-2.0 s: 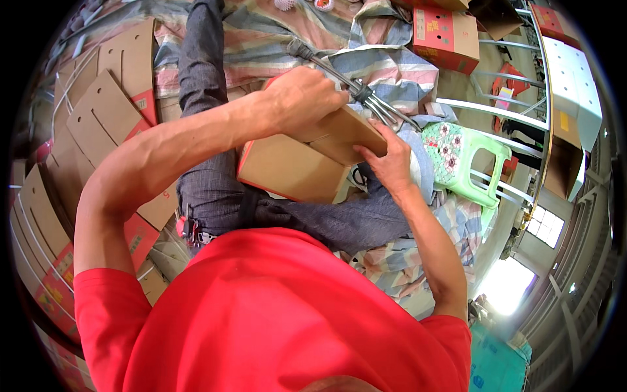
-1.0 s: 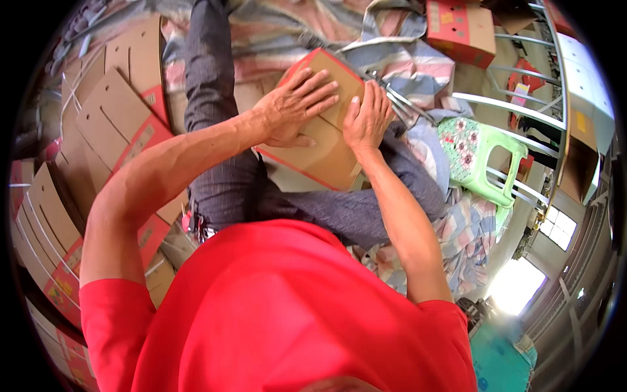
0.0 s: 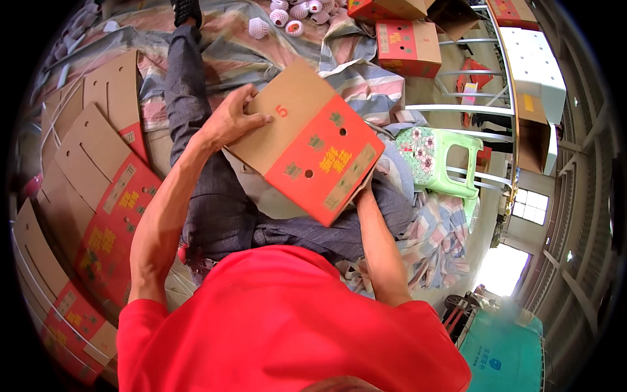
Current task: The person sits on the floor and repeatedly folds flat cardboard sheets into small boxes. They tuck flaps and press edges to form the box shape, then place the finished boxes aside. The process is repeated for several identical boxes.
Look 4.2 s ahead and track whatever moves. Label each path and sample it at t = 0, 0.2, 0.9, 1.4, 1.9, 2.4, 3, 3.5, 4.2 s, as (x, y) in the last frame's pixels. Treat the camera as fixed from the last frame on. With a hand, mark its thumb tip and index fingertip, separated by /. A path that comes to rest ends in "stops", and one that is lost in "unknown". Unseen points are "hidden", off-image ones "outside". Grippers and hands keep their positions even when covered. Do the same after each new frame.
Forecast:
red and brown cardboard fruit box: (306, 140) (295, 99) (283, 129) (284, 135) (285, 130) (320, 112) (281, 104) outside outside
left hand: (270, 115)/(262, 99) (292, 121)/(294, 101) (268, 177)/(273, 169) (275, 189)/(276, 183) (277, 186)/(279, 177) (260, 163)/(245, 128) (238, 152)/(224, 131) (425, 4)/outside (220, 103)/(225, 75)
right hand: (361, 152)/(348, 145) (359, 142)/(340, 133) (306, 136)/(317, 116) (294, 152)/(293, 149) (291, 144)/(291, 143) (329, 115)/(326, 112) (373, 86)/(380, 75) (447, 124)/(454, 120) (361, 94)/(365, 86)

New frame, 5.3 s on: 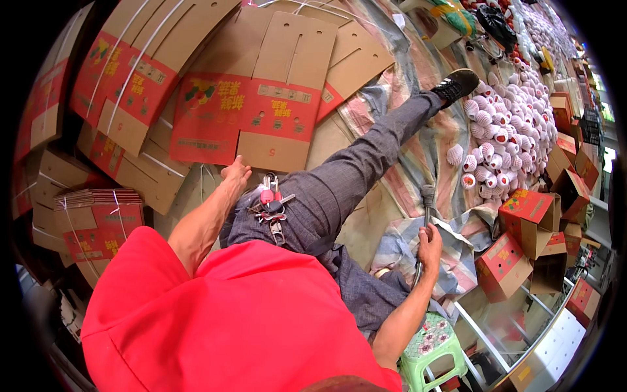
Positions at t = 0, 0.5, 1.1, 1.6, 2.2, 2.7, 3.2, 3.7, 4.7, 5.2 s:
red and brown cardboard fruit box: (253, 93) (281, 51) (304, 23) (379, 63) (445, 211) (528, 268) (490, 296) (443, 283) (426, 288) (417, 276)
left hand: (236, 154)/(238, 164) (277, 90)/(282, 92) (293, 42)/(301, 37) (387, 135)/(381, 148) (372, 140)/(389, 148) (414, 199)/(418, 199) (449, 172)/(465, 157) (443, 276)/(481, 266) (444, 330)/(444, 308) (406, 307)/(413, 298)
right hand: (422, 230)/(427, 223) (421, 232)/(426, 225) (414, 241)/(420, 235) (434, 245)/(440, 240) (503, 310)/(494, 304) outside/(536, 385) outside (507, 378)/(505, 352) (458, 269)/(453, 272) (428, 258)/(429, 261)

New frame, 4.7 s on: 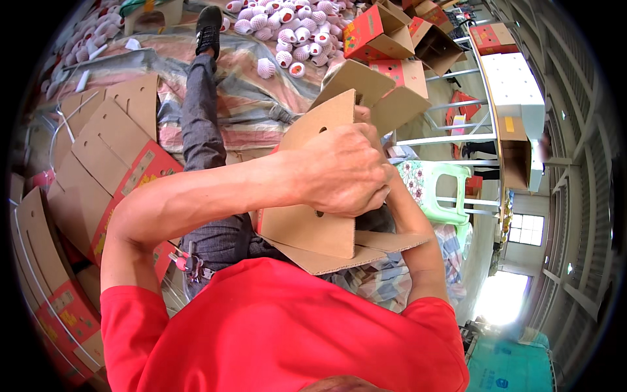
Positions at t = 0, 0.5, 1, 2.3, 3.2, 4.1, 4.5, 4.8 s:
red and brown cardboard fruit box: (328, 181) (319, 179) (322, 199) (328, 189) (337, 186) (340, 184) (341, 189) (337, 189)
left hand: (379, 188)/(359, 175) (345, 203)/(341, 192) (314, 180)/(313, 166) (329, 186)/(346, 167) (329, 172)/(323, 124) (322, 174)/(331, 139) (338, 184)/(344, 145) (337, 194)/(341, 152)
right hand: (335, 139)/(339, 142) (307, 160)/(315, 158) (365, 157)/(360, 160) (376, 140)/(360, 124) (387, 160)/(396, 145) (338, 184)/(343, 181) (338, 192)/(340, 179) (368, 176)/(375, 166)

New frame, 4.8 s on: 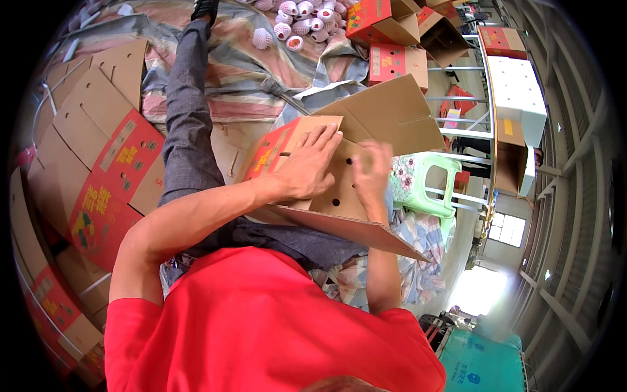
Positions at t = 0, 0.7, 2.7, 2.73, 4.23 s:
red and brown cardboard fruit box: (328, 171) (329, 169) (289, 155) (290, 154) (281, 168)
left hand: (328, 177)/(336, 133) (331, 180)/(333, 167) (268, 139)/(273, 101) (271, 136)/(275, 97) (301, 110)/(309, 90)
right hand: (361, 161)/(369, 151) (363, 170)/(375, 157) (300, 162)/(324, 145) (300, 163)/(322, 146) (297, 160)/(302, 153)

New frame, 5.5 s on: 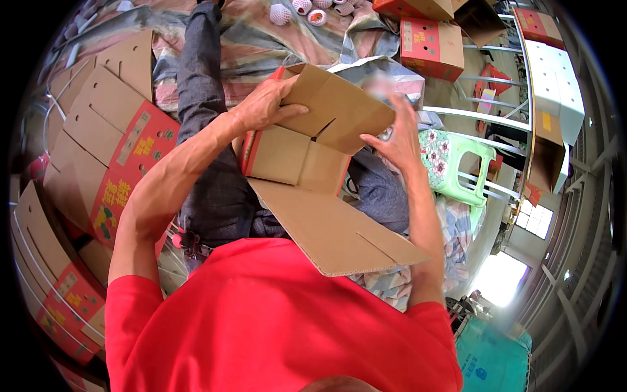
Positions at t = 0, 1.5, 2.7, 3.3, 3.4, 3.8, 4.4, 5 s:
red and brown cardboard fruit box: (309, 157) (304, 156) (301, 140) (316, 140) (312, 137) (306, 148) (307, 149) (308, 165)
left hand: (305, 111)/(315, 81) (284, 140)/(304, 117) (294, 199)/(328, 212) (300, 136)/(331, 119) (294, 141)/(322, 120) (274, 193)/(303, 174) (280, 189)/(300, 162) (275, 197)/(287, 172)
right hand: (363, 134)/(396, 97) (342, 172)/(350, 148) (345, 165)/(345, 147) (334, 171)/(337, 153) (332, 172)/(337, 153) (332, 172)/(336, 150) (340, 169)/(349, 146) (347, 185)/(351, 165)

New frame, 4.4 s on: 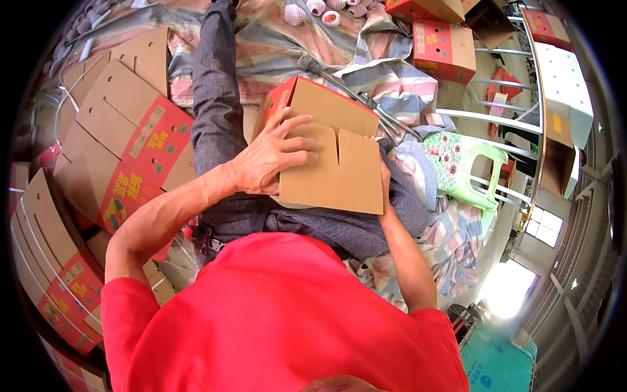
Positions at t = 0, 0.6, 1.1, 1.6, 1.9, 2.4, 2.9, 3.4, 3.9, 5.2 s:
red and brown cardboard fruit box: (321, 145) (323, 161) (327, 170) (330, 168) (333, 160) (329, 159) (331, 159) (332, 158) (334, 152) (332, 142)
left hand: (294, 184)/(314, 157) (289, 192)/(302, 167) (287, 189)/(302, 170) (287, 183)/(303, 163) (290, 164)/(309, 149) (287, 158)/(295, 143) (289, 158)/(299, 143) (293, 154)/(302, 141) (302, 142)/(304, 135) (307, 122)/(315, 122)
right hand: (354, 167)/(363, 144) (361, 183)/(366, 163) (365, 202)/(363, 190) (358, 205)/(360, 194) (359, 198)/(360, 186) (360, 202)/(359, 190) (364, 205)/(360, 193) (368, 207)/(360, 193) (366, 196)/(362, 183) (355, 190)/(360, 170)

